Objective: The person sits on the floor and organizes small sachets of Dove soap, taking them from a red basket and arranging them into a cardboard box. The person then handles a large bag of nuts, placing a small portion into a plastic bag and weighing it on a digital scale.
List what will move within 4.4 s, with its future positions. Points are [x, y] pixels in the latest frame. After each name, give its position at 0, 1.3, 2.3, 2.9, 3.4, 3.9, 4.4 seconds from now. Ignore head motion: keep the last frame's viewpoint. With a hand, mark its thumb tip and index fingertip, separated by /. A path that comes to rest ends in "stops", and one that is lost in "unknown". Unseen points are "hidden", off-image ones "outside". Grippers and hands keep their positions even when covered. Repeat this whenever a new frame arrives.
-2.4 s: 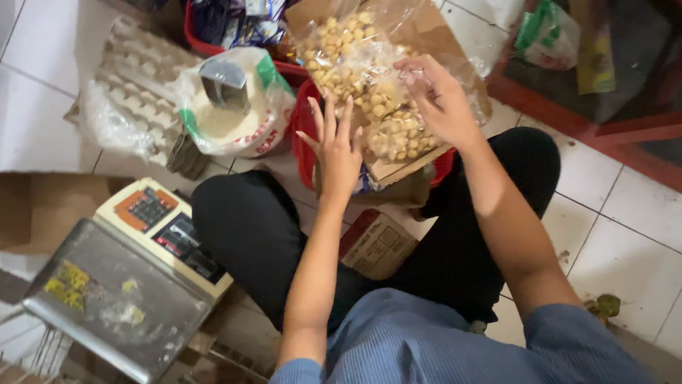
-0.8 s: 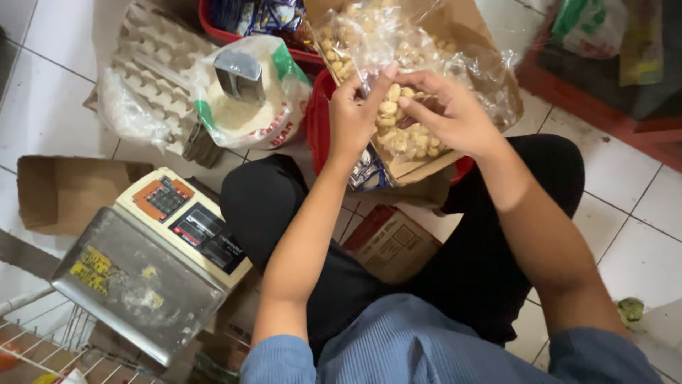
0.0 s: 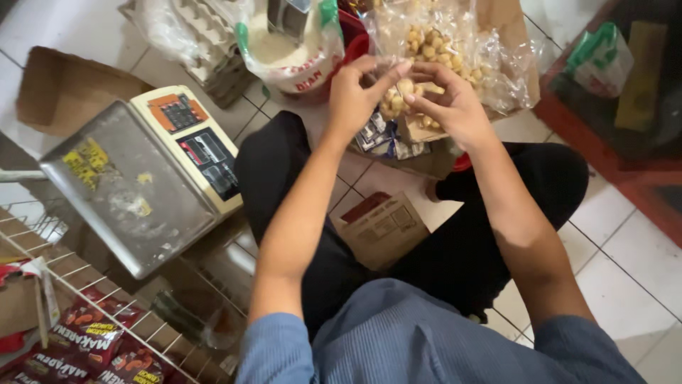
small clear plastic bag of nuts: [394, 83] [324, 60] [265, 121] [204, 106] [171, 80] [160, 69] [142, 81]
left hand: [405, 68]/[398, 58] [321, 37]/[327, 26] [241, 120]/[244, 102] [153, 136]/[150, 124] [107, 118]/[108, 110] [156, 117]/[183, 142] [161, 123]/[185, 139]
right hand: [411, 98]/[409, 70] [334, 66]/[330, 72] [262, 106]/[250, 107] [188, 89]/[190, 94] [162, 54]/[165, 67] [153, 39]/[157, 52] [135, 51]/[140, 68]

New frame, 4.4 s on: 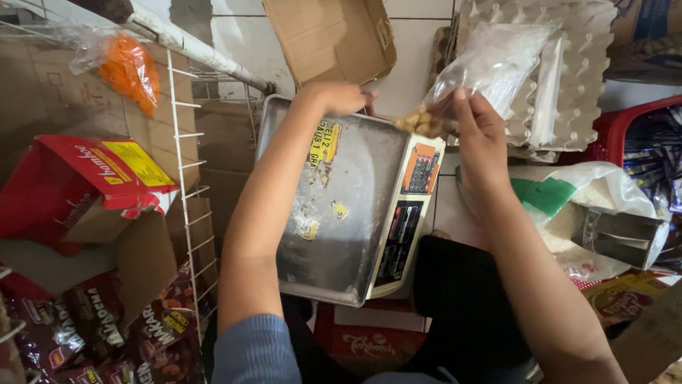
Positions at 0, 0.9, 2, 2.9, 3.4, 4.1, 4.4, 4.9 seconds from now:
small clear plastic bag of nuts: [428, 114] [442, 98] [441, 103] [458, 159] [361, 288] [308, 254] [325, 233] [324, 231]
left hand: [376, 94]/[369, 115] [369, 67]/[361, 108] [372, 59]/[373, 91] [389, 199]/[384, 158] [351, 266]/[358, 248] [304, 253]/[315, 232] [321, 233]/[327, 207] [320, 226]/[330, 203]
right hand: [461, 96]/[442, 104] [477, 83]/[459, 89] [471, 89]/[452, 92] [457, 152]/[461, 155] [356, 310]/[359, 296] [441, 211]/[436, 200] [359, 239]/[355, 211] [420, 203]/[417, 155]

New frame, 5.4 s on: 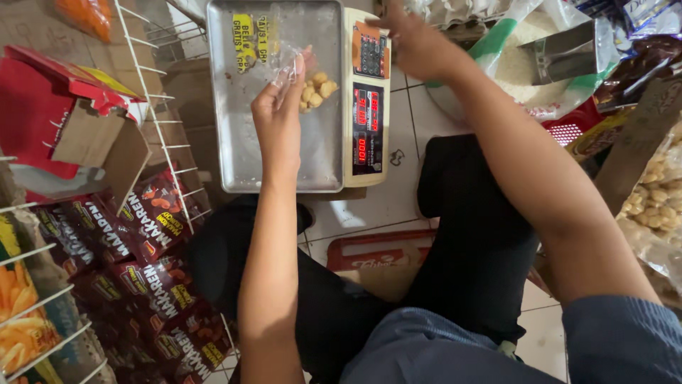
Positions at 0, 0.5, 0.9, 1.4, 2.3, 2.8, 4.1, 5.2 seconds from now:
small clear plastic bag of nuts: [306, 81] [300, 76] [308, 80] [317, 81] [318, 81] [323, 81] [318, 74] [317, 79]
left hand: [299, 70]/[303, 53] [297, 70]/[299, 54] [304, 73]/[308, 58] [312, 77]/[316, 61] [313, 74]/[319, 57] [317, 72]/[325, 58] [318, 63]/[326, 48] [314, 67]/[320, 52]
right hand: [394, 47]/outside [404, 50]/outside [403, 73]/[390, 12] [400, 81]/[388, 19] [406, 81]/[394, 17] [407, 85]/[401, 28] [397, 85]/[394, 23] [381, 85]/[379, 15]

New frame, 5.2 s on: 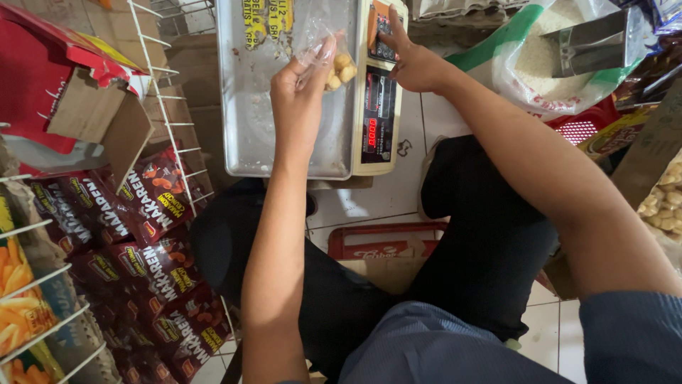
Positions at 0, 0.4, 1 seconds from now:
right hand: [393, 76]/[395, 4] [405, 74]/[404, 1] [401, 85]/[405, 15]

